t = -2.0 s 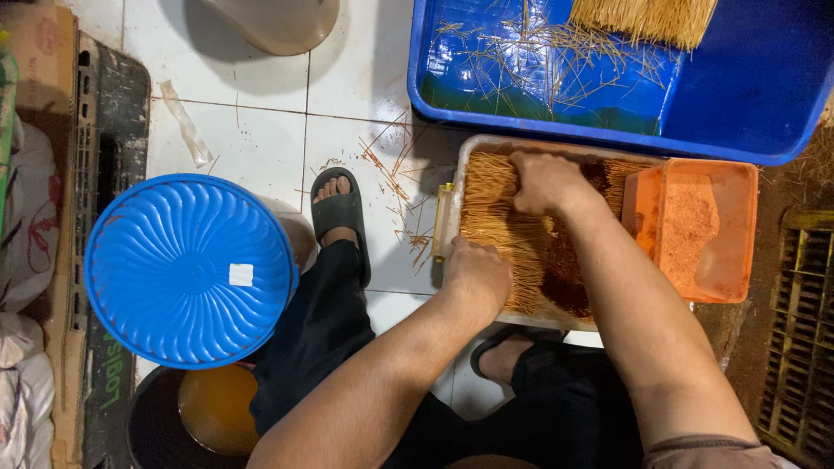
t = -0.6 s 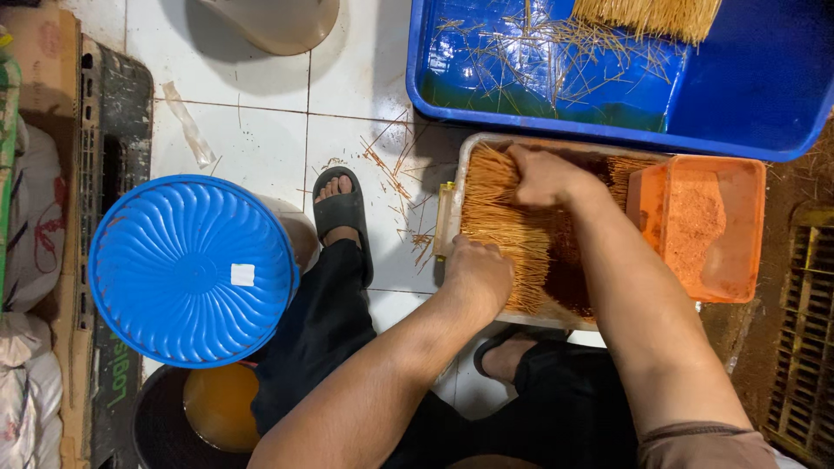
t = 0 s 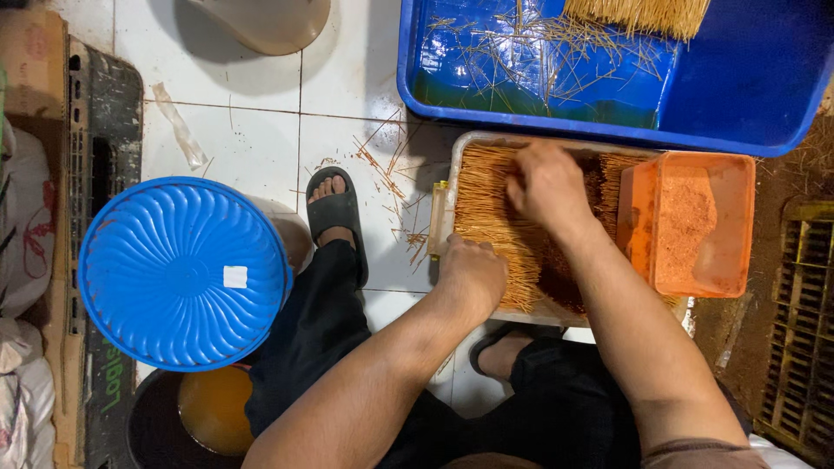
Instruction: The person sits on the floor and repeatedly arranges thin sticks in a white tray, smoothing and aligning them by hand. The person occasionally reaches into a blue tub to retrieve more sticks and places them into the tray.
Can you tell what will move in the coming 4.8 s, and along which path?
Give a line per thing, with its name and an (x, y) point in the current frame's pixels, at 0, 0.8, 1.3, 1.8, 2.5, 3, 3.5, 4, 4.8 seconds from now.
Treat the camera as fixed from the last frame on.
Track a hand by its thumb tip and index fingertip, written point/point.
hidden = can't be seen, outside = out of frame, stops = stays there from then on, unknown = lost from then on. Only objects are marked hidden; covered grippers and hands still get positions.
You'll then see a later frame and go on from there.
left hand: (485, 289)/(489, 266) (486, 294)/(493, 263) (479, 300)/(489, 267) (484, 292)/(491, 267) (478, 304)/(490, 268) (483, 291)/(490, 262) (478, 284)/(484, 261) (457, 263)/(464, 225) (460, 267)/(463, 218)
right hand: (512, 178)/(518, 160) (495, 200)/(504, 163) (500, 208)/(505, 175) (495, 218)/(498, 173) (502, 226)/(499, 201) (519, 198)/(498, 163) (529, 190)/(506, 145) (522, 203)/(512, 194) (460, 244)/(475, 205)

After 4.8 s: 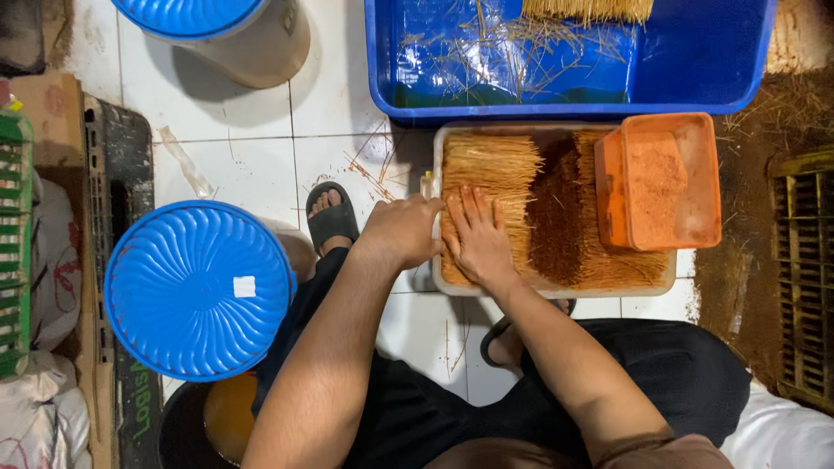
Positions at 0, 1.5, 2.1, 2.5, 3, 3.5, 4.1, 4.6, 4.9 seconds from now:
right hand: (445, 233)/(454, 195) (543, 151)/(534, 146) (489, 157)/(499, 133) (456, 177)/(462, 148) (457, 179)/(467, 143) (451, 179)/(467, 149) (534, 132)/(532, 135) (553, 160)/(543, 174) (552, 186)/(537, 195)

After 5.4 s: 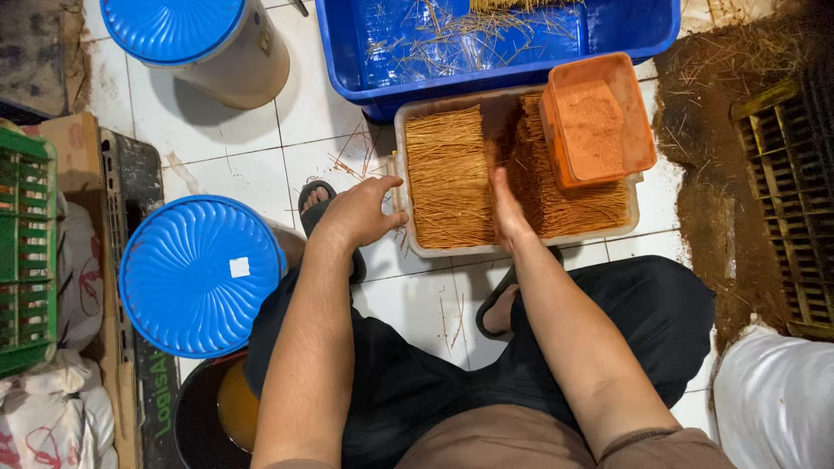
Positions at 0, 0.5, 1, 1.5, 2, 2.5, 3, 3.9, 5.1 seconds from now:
bunch of thin orange-coated sticks: (451, 179) (457, 178) (450, 195) (443, 198) (437, 200) (438, 201) (439, 209) (442, 199) (443, 190)
left hand: (405, 222)/(398, 181) (430, 220)/(417, 178) (468, 193)/(442, 154) (468, 184)/(437, 149) (462, 181)/(435, 148) (457, 181)/(434, 149) (464, 189)/(438, 158) (458, 200)/(429, 171) (425, 194)/(419, 167)
right hand: (501, 168)/(498, 177) (507, 160)/(507, 164) (497, 133)/(499, 152) (493, 128)/(499, 139) (490, 128)/(494, 143) (478, 131)/(481, 145) (476, 141)/(474, 157) (473, 149)/(475, 152) (586, 102)/(589, 97)

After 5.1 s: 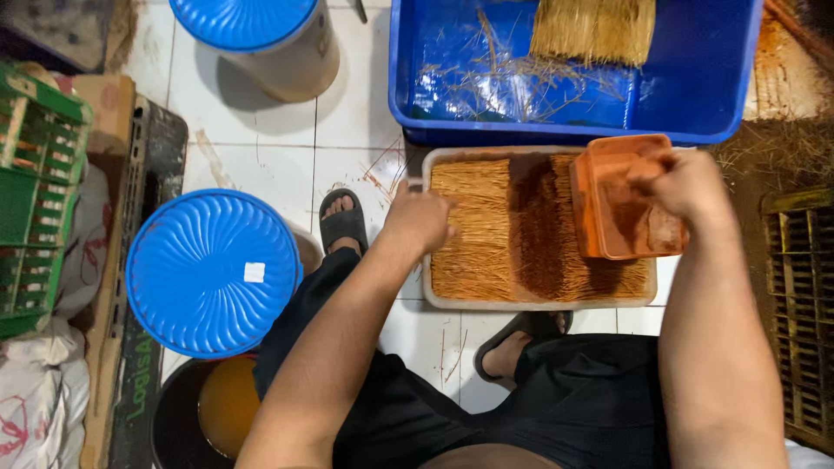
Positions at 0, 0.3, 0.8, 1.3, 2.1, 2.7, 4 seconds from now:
left hand: (457, 235)/(454, 204) (461, 219)/(456, 184) (447, 215)/(441, 183) (449, 216)/(437, 184) (444, 214)/(434, 179) (437, 212)/(431, 176) (451, 230)/(444, 183)
right hand: (634, 173)/(637, 167) (520, 222)/(515, 219) (512, 217)/(505, 220) (476, 202)/(473, 212) (473, 188)/(474, 180) (516, 167)/(527, 154) (559, 203)/(540, 211)

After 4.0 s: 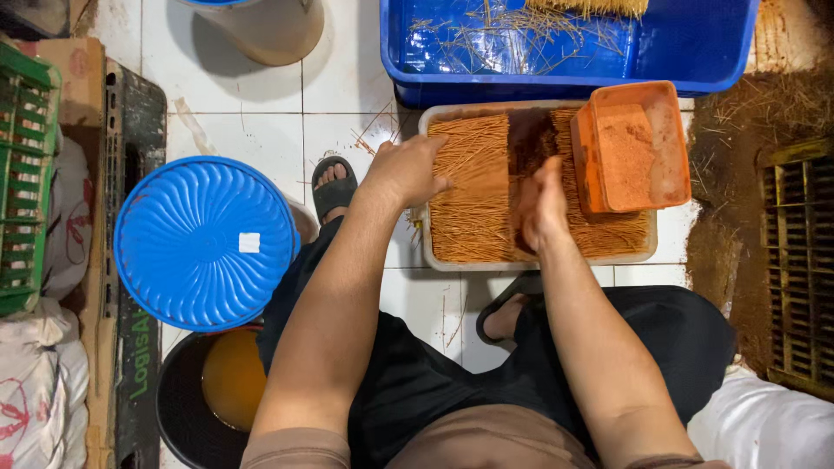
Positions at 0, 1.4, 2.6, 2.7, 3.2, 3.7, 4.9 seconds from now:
left hand: (449, 188)/(439, 140) (451, 190)/(442, 136) (463, 283)/(458, 264) (468, 294)/(467, 271) (472, 302)/(471, 269) (475, 307)/(484, 263) (445, 246)/(437, 213)
right hand: (558, 157)/(537, 170) (459, 233)/(460, 214) (482, 236)/(468, 219) (482, 234)/(469, 216) (466, 235)/(461, 215) (465, 242)/(454, 210) (481, 232)/(473, 224)

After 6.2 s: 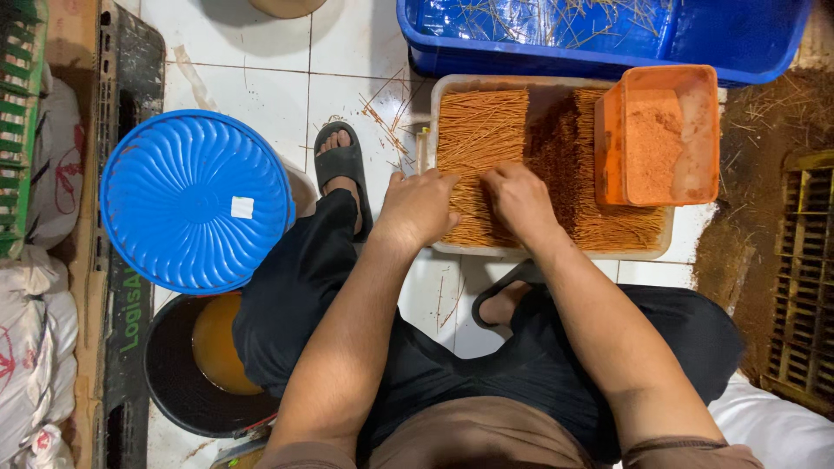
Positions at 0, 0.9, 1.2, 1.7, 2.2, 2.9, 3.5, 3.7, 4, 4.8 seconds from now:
left hand: (457, 220)/(452, 180) (459, 217)/(451, 175) (460, 212)/(451, 168) (455, 207)/(451, 167) (460, 214)/(451, 172) (463, 213)/(452, 169) (464, 217)/(457, 171) (466, 214)/(459, 170) (466, 212)/(460, 167) (475, 245)/(479, 236)
right hand: (497, 186)/(487, 176) (548, 166)/(551, 168) (489, 194)/(501, 161) (441, 243)/(456, 194) (498, 188)/(490, 180) (550, 161)/(531, 177) (627, 175)/(628, 165) (639, 156)/(641, 148) (558, 165)/(550, 160) (482, 156)/(477, 144)

